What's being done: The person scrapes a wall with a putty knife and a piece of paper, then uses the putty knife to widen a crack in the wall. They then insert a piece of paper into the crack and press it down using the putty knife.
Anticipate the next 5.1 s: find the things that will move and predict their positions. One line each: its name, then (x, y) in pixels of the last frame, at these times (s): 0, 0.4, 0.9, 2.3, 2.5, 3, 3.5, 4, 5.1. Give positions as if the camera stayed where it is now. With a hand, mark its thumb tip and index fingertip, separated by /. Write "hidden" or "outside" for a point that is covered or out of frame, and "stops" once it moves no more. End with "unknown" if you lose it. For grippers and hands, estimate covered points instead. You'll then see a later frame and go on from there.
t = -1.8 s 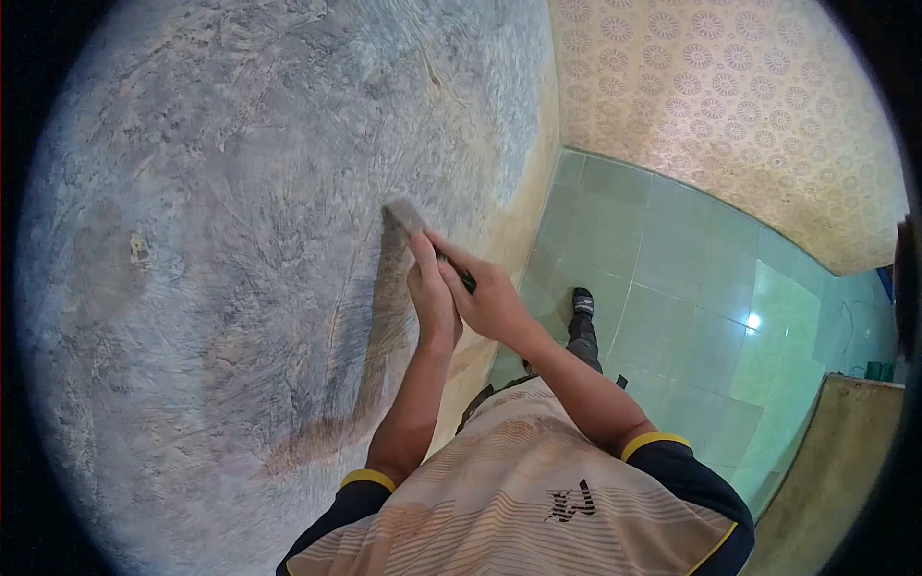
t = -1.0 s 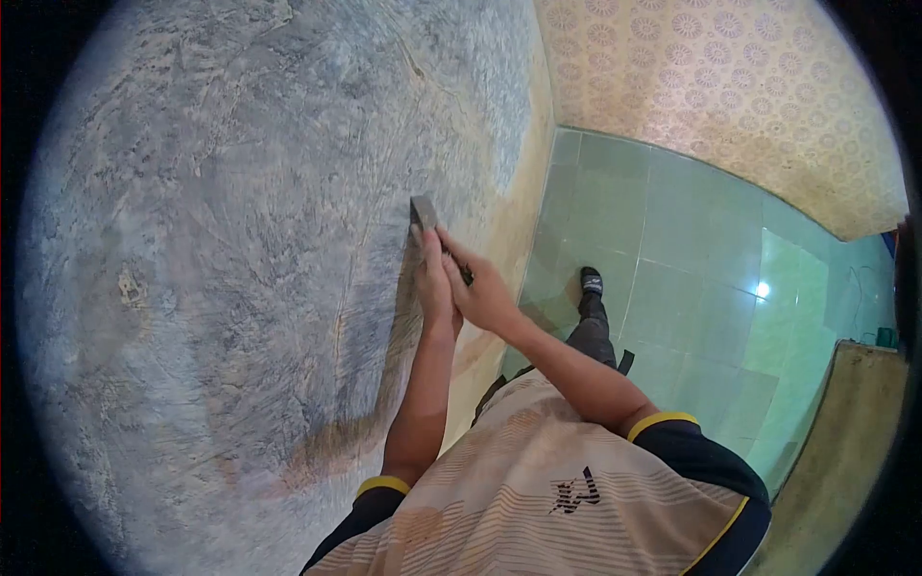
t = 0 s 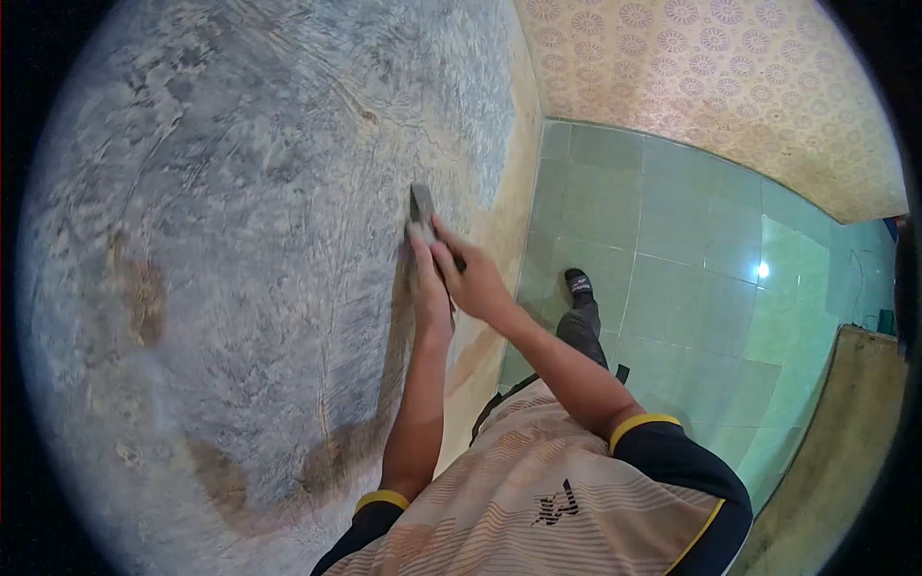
putty knife with green and black handle: (436, 230) (448, 191) (450, 192) (468, 167) (470, 150) (470, 162) (468, 160) (476, 142) (475, 155)
rolled piece of paper: (411, 230) (421, 194) (424, 188) (442, 170) (442, 153) (443, 169) hidden hidden hidden
left hand: (404, 240)/(427, 227) (428, 191)/(439, 194) (422, 184)/(460, 197) (452, 166)/(484, 176) (451, 163)/(479, 171) (448, 165)/(480, 175) (446, 159)/(474, 164) (461, 138)/(488, 161) (455, 151)/(487, 164)
right hand: (439, 250)/(437, 220) (453, 206)/(450, 180) (460, 212)/(452, 188) (481, 173)/(468, 148) (482, 162)/(471, 141) (486, 168)/(471, 146) (478, 168)/(467, 144) (486, 151)/(477, 135) (486, 163)/(477, 141)

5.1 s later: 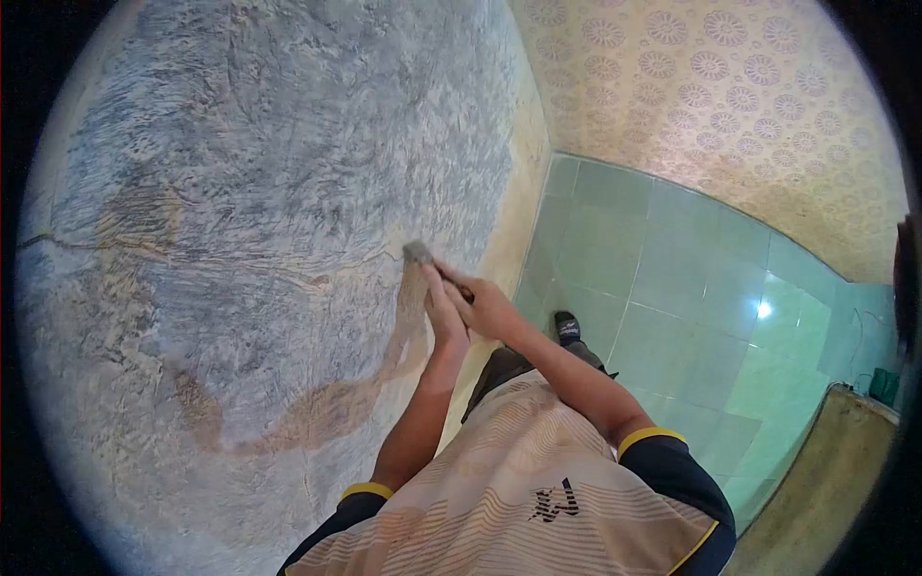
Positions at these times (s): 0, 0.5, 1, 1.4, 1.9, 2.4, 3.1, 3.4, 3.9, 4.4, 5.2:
putty knife with green and black handle: (439, 272) (459, 343) (464, 339) (470, 346) (606, 269) (648, 208) (597, 105) (564, 76) outside outside outside
rolled piece of paper: hidden (429, 353) (410, 334) (395, 338) (523, 273) (566, 191) (515, 108) (494, 88) outside outside outside
left hand: (419, 269)/(453, 277) (441, 345)/(455, 349) (432, 328)/(436, 330) (416, 330)/(423, 336) (544, 260)/(547, 265) (591, 182)/(592, 195) (538, 100)/(544, 112) (503, 76)/(521, 95) outside outside outside
right hand: (448, 286)/(443, 255) (478, 365)/(474, 348) (470, 372)/(488, 366) (480, 380)/(500, 366) (628, 296)/(630, 283) (675, 239)/(667, 222) (622, 123)/(604, 98) (586, 87)/(563, 71) outside outside outside

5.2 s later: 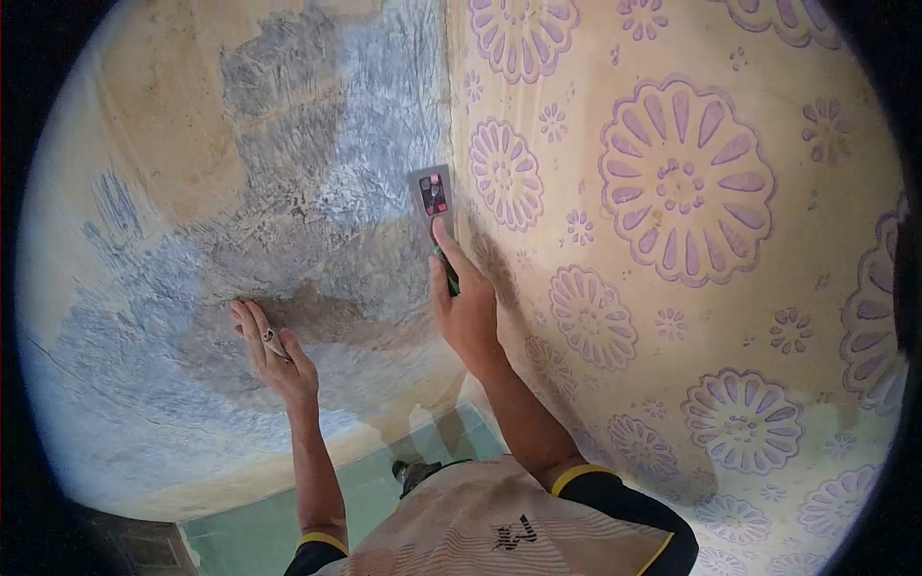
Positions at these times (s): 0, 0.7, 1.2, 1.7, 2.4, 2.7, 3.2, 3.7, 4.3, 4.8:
putty knife with green and black handle: (441, 235) (427, 196) (409, 120) (367, 166) (315, 217) (271, 191) (288, 274) (302, 248) (295, 275) (286, 264)
rolled piece of paper: (274, 343) (280, 363) (279, 361) (279, 361) (268, 367) (241, 309) (257, 256) (251, 232) (259, 242) (255, 251)
left hand: (278, 327)/(246, 298) (292, 349)/(275, 307) (291, 350)/(278, 311) (287, 345)/(278, 309) (278, 351)/(280, 318) (250, 293)/(281, 293) (262, 235)/(300, 259) (256, 210)/(310, 238) (264, 218)/(299, 248) (259, 215)/(294, 250)
right hand: (436, 267)/(440, 229) (420, 225)/(426, 178) (399, 158)/(418, 93) (372, 196)/(368, 126) (328, 255)/(306, 193) (282, 245)/(247, 177) (293, 320)/(287, 278) (308, 304)/(298, 251) (296, 325)/(303, 254) (282, 301)/(279, 252)

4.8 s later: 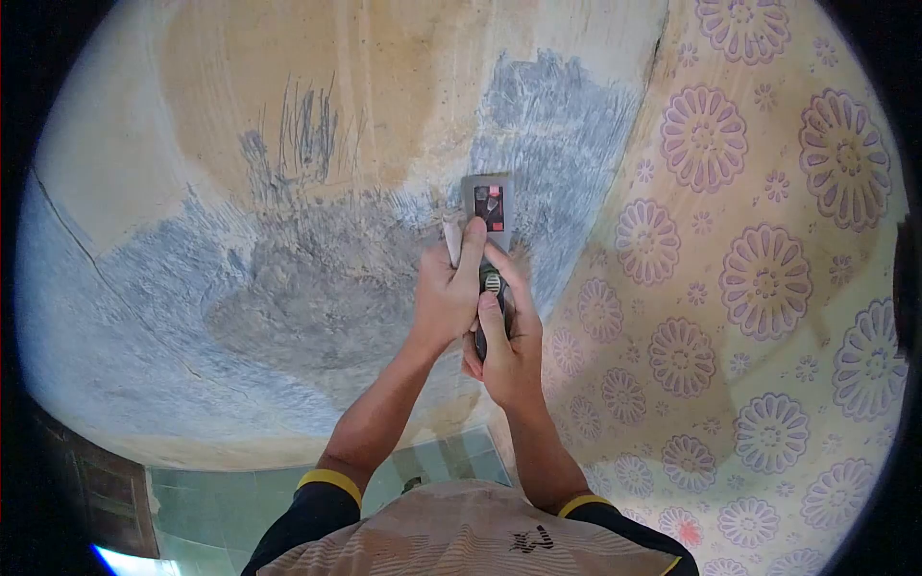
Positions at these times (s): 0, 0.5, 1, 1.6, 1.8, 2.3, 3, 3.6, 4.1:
putty knife with green and black handle: (490, 264) (489, 240) (492, 228) (504, 210) (502, 198) (512, 213) (516, 185) (469, 421) (411, 472)
rolled piece of paper: (452, 242) (449, 212) (453, 191) (458, 171) (459, 160) (465, 159) (469, 132) (450, 400) (387, 469)
left hand: (478, 213)/(487, 252) (477, 198)/(490, 236) (477, 182)/(486, 234) (491, 162)/(503, 207) (488, 145)/(498, 191) (505, 135)/(514, 179) (505, 120)/(510, 159) (463, 405)/(466, 421) (401, 468)/(406, 481)
right hand: (488, 295)/(483, 251) (485, 272)/(484, 225) (491, 265)/(487, 223) (503, 244)/(499, 211) (501, 228)/(497, 197) (523, 227)/(520, 188) (523, 194)/(514, 160) (471, 422)/(467, 417) (419, 489)/(425, 478)

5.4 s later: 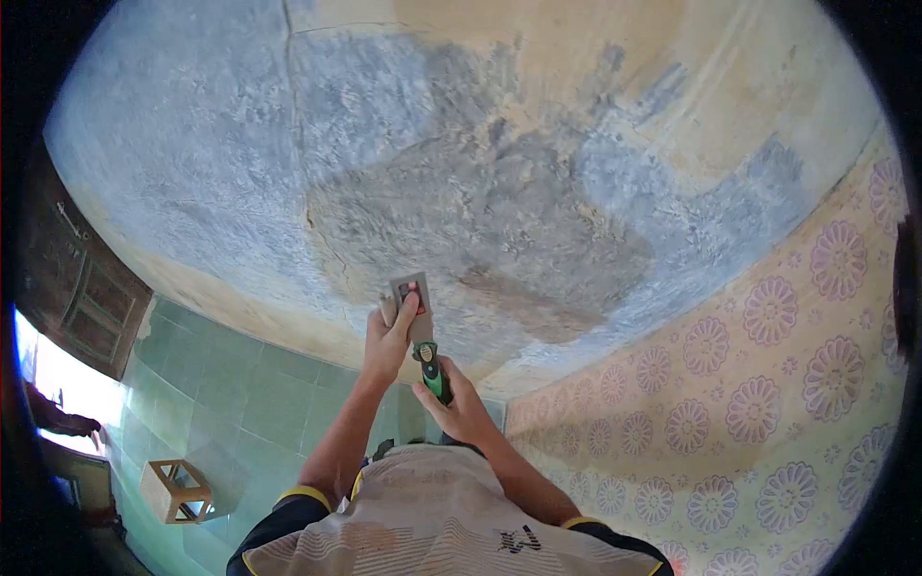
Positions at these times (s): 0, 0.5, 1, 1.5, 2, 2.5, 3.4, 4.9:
putty knife with green and black handle: (422, 338) (517, 291) (508, 241) (476, 231) (471, 233) (445, 150) (442, 148) (436, 140)
rolled piece of paper: (388, 308) (469, 251) (448, 198) (428, 179) (427, 192) (393, 100) (381, 83) (375, 68)
left hand: (412, 294)/(420, 310) (505, 238)/(503, 263) (484, 172)/(489, 185) (470, 157)/(472, 176) (463, 172)/(466, 192) (448, 85)/(448, 104) (439, 59)/(446, 83) (438, 50)/(437, 67)
right hand: (418, 383)/(424, 354) (520, 336)/(530, 296) (523, 299)/(528, 249) (483, 293)/(498, 239) (475, 289)/(490, 241) (443, 219)/(470, 163) (451, 230)/(471, 165) (436, 213)/(467, 146)

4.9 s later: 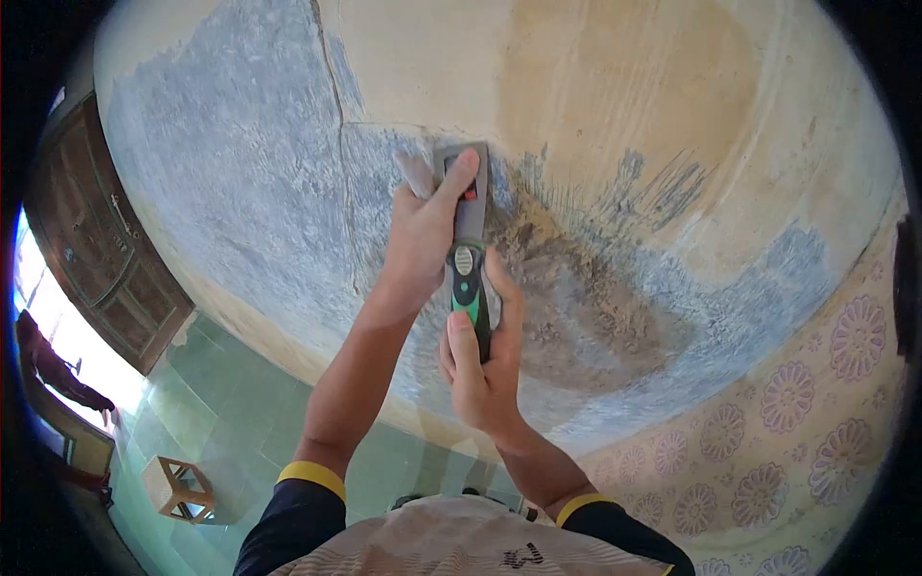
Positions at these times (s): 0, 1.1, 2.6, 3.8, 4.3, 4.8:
putty knife with green and black handle: (465, 248) (483, 243) (481, 253) (496, 262) (497, 255) (506, 297)
rolled piece of paper: (415, 173) (424, 172) (426, 173) (437, 182) (435, 182) (460, 225)
left hand: (470, 160)/(471, 172) (475, 156)/(482, 184) (479, 162)/(481, 188) (488, 162)/(492, 186) (494, 171)/(494, 183) (504, 204)/(505, 225)
right hand: (460, 315)/(493, 254) (490, 315)/(507, 256) (478, 321)/(498, 264) (502, 325)/(517, 262) (508, 319)/(515, 260) (513, 351)/(523, 300)

